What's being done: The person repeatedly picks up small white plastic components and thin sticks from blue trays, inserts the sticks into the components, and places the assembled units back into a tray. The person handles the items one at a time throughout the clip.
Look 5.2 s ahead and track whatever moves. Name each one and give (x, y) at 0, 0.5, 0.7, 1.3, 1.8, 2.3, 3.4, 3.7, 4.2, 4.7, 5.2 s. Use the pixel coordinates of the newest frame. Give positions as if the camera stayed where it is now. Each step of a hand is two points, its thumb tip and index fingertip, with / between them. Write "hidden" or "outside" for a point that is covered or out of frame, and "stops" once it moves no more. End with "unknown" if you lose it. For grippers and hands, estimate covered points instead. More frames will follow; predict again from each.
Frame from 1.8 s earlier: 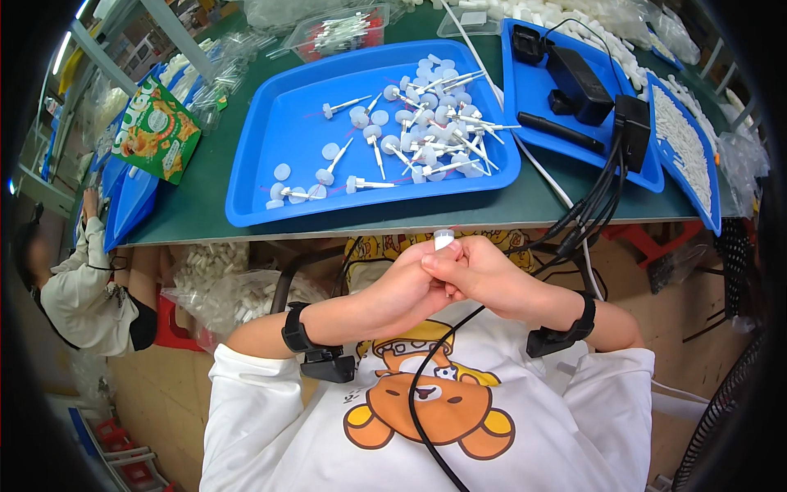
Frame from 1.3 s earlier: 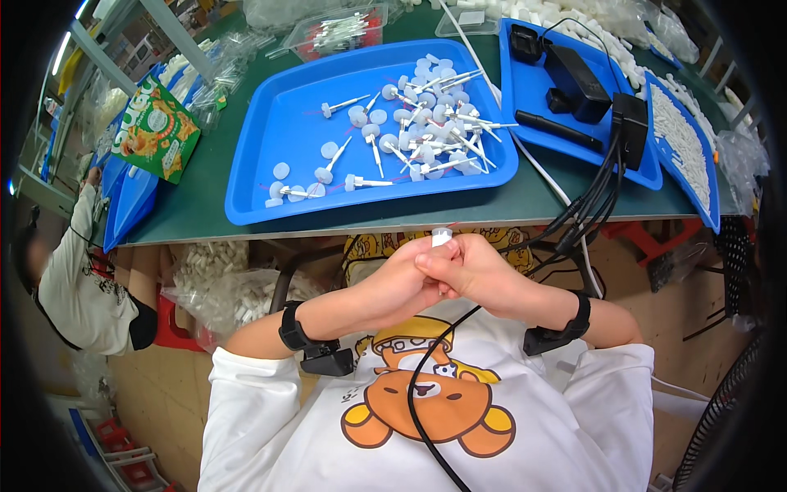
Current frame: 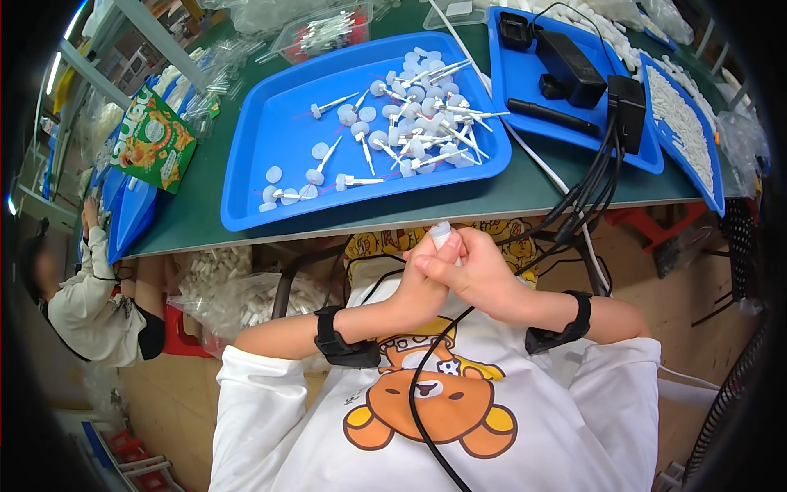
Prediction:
assembled clear tube with white filling and cap: (440, 236) (433, 239) (433, 237) (439, 236) (439, 235) (437, 294) (426, 265) (426, 259) (426, 259) (432, 268) (431, 235)
left hand: (454, 237)/(462, 249) (442, 236)/(452, 258) (443, 233)/(453, 257) (455, 227)/(464, 253) (453, 229)/(461, 255) (420, 245)/(447, 309) (402, 253)/(475, 245) (394, 263)/(473, 224) (396, 267)/(469, 222) (419, 292)/(467, 257) (434, 259)/(451, 208)
right hand: (417, 263)/(426, 255) (415, 262)/(418, 266) (420, 256)/(417, 265) (425, 253)/(423, 256) (418, 254)/(423, 257) (457, 357)/(451, 230) (470, 408)/(517, 381) (471, 410)/(522, 384) (472, 410)/(533, 383) (464, 425)/(533, 391) (463, 384)/(525, 365)

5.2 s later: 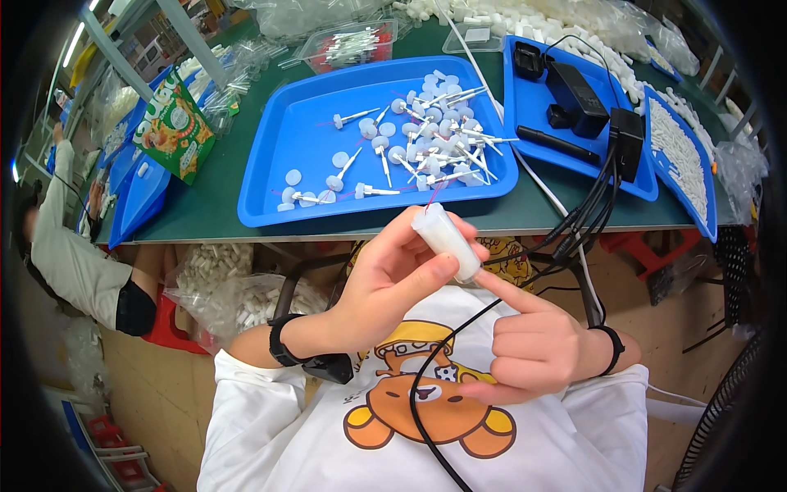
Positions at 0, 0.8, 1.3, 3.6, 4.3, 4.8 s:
assembled clear tube with white filling and cap: (446, 242) (438, 250) (239, 217) hidden hidden hidden
round plastic cap with white stem and red wires: (381, 149) (381, 149) (381, 149) (377, 147) (406, 80) (667, 109)
left hand: (449, 263)/(465, 221) (460, 271)/(444, 240) (224, 205)/(255, 202) (249, 109)/(271, 108) (296, 91)/(314, 97) (329, 107)/(343, 119)
right hand: (465, 382)/(522, 367) (443, 368)/(510, 361) (458, 376)/(514, 365) (380, 142)/(401, 133) (403, 92)/(402, 92) (661, 90)/(653, 91)

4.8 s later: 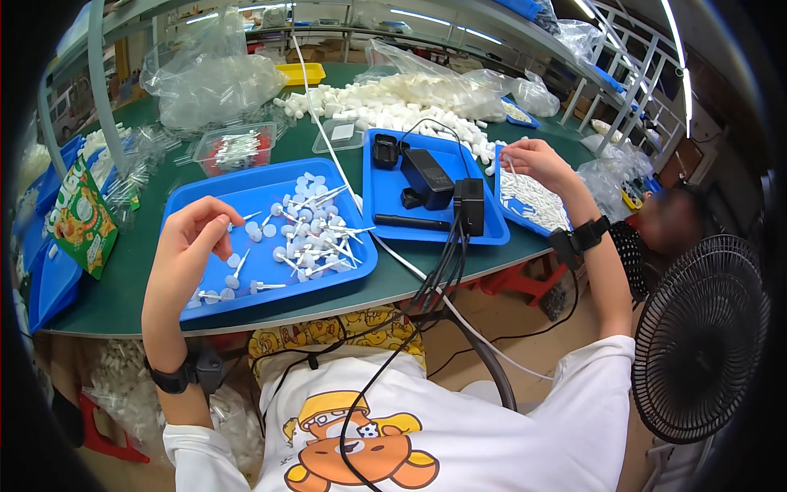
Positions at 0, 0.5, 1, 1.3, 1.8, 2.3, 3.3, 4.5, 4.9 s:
round plastic cap with white stem and red wires: (510, 164) hidden hidden hidden hidden hidden (373, 272) (358, 319) (352, 302)
white slit foam cylinder: hidden hidden hidden hidden hidden hidden (367, 282) (353, 310) (345, 298)
left hand: (226, 218)/(237, 228) (242, 227)/(251, 236) (245, 241)/(255, 248) (245, 245)/(256, 252) (247, 243)/(257, 250) (250, 246)/(259, 252) (347, 309)/(337, 232) (356, 328)/(356, 278) (344, 303)/(348, 265)
right hand: (504, 149)/(499, 151) (482, 158)/(488, 155) (488, 177)/(480, 157) (489, 172)/(481, 162) (486, 154)/(483, 147) (475, 159)/(472, 153) (386, 287)/(378, 259) (382, 333)/(373, 303) (376, 318)/(363, 286)

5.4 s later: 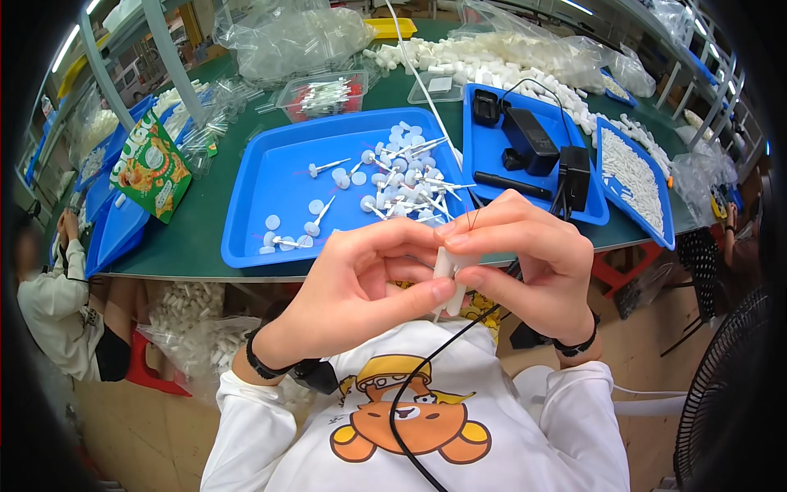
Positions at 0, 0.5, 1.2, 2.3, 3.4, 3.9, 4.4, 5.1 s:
round plastic cap with white stem and red wires: (461, 261) (457, 255) (459, 246) (468, 251) (489, 233) (502, 244) (575, 203) (583, 187)
white slit foam cylinder: (449, 282) (447, 277) (446, 267) (446, 256) (456, 252) (465, 253) (538, 211) (549, 187)
left hand: (446, 286)/(454, 245) (446, 291)/(454, 243) (449, 285)/(433, 242) (441, 274)/(438, 247) (445, 277)/(431, 212) (444, 276)/(439, 241) (436, 266)/(433, 242) (231, 126)/(231, 127)
right hand: (459, 281)/(455, 248) (468, 267)/(462, 237) (465, 258)/(465, 173) (487, 253)/(474, 223) (466, 273)/(459, 226) (470, 269)/(475, 232) (540, 203)/(552, 188) (555, 180)/(569, 170)

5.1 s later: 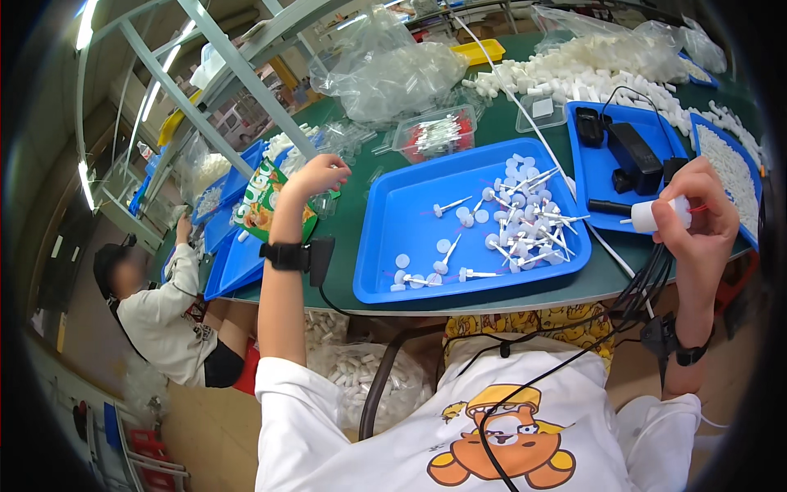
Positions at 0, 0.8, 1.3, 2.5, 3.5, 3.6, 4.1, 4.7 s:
round plastic cap with white stem and red wires: (679, 213) (661, 220) (656, 306) (604, 302) (584, 284) (583, 283) (559, 283) (560, 276)
white slit foam cylinder: (649, 216) (629, 225) (615, 307) (568, 314) (549, 296) (547, 297) (535, 299) (546, 299)
clear plastic tube: hidden (361, 136) (543, 304) (531, 329) (523, 302) (521, 306) (518, 317) (536, 317)
left hand: (350, 172)/(349, 172) (363, 139)/(358, 140) (531, 323)/(560, 284) (555, 357)/(557, 319) (546, 322)/(537, 300) (550, 329)/(539, 309) (542, 329)/(553, 278) (541, 292)/(571, 280)
right hand: (654, 208)/(665, 197) (630, 227)/(645, 208) (606, 328)/(631, 292) (572, 331)/(579, 297) (551, 310)/(557, 280) (550, 308)/(559, 277) (536, 310)/(535, 278) (574, 289)/(545, 261)

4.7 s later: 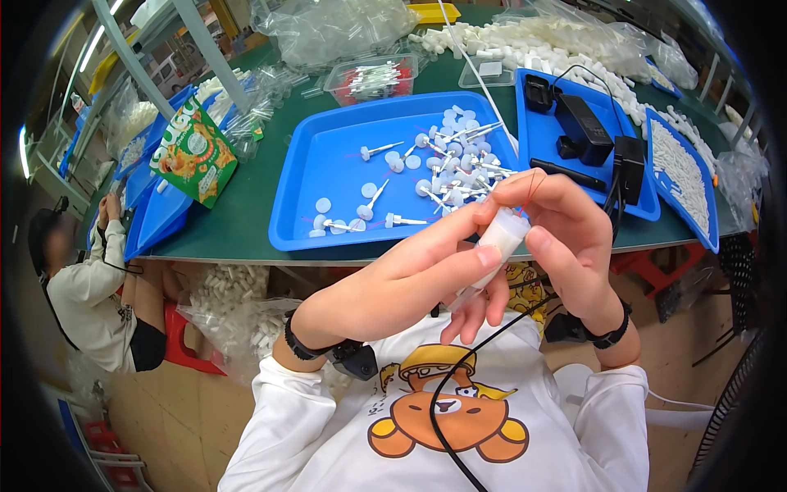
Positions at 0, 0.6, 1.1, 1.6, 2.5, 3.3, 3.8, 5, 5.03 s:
round plastic cap with white stem and red wires: (512, 223) (490, 220) (478, 223) (482, 231) (476, 214) (487, 242) (470, 235) (484, 251) (493, 251)
white slit foam cylinder: (494, 247) (477, 254) (463, 248) (469, 256) (473, 253) (480, 270) (470, 261) (480, 289) (491, 287)
clear plastic tube: (482, 267) (470, 265) (460, 255) (466, 260) (472, 259) (479, 276) (470, 264) (478, 297) (490, 294)
left hand: (493, 235)/(520, 231) (480, 222)/(499, 260) (463, 196)/(487, 248) (473, 205)/(503, 218) (478, 206)/(502, 219) (486, 233)/(514, 231) (479, 232)/(509, 222) (436, 217)/(518, 260) (442, 218)/(523, 262)
right hand: (527, 239)/(495, 203) (499, 235)/(494, 212) (499, 230)/(483, 209) (480, 230)/(447, 261) (506, 209)/(446, 213) (491, 249)/(448, 236) (492, 235)/(444, 235) (530, 276)/(459, 227) (524, 285)/(459, 228)

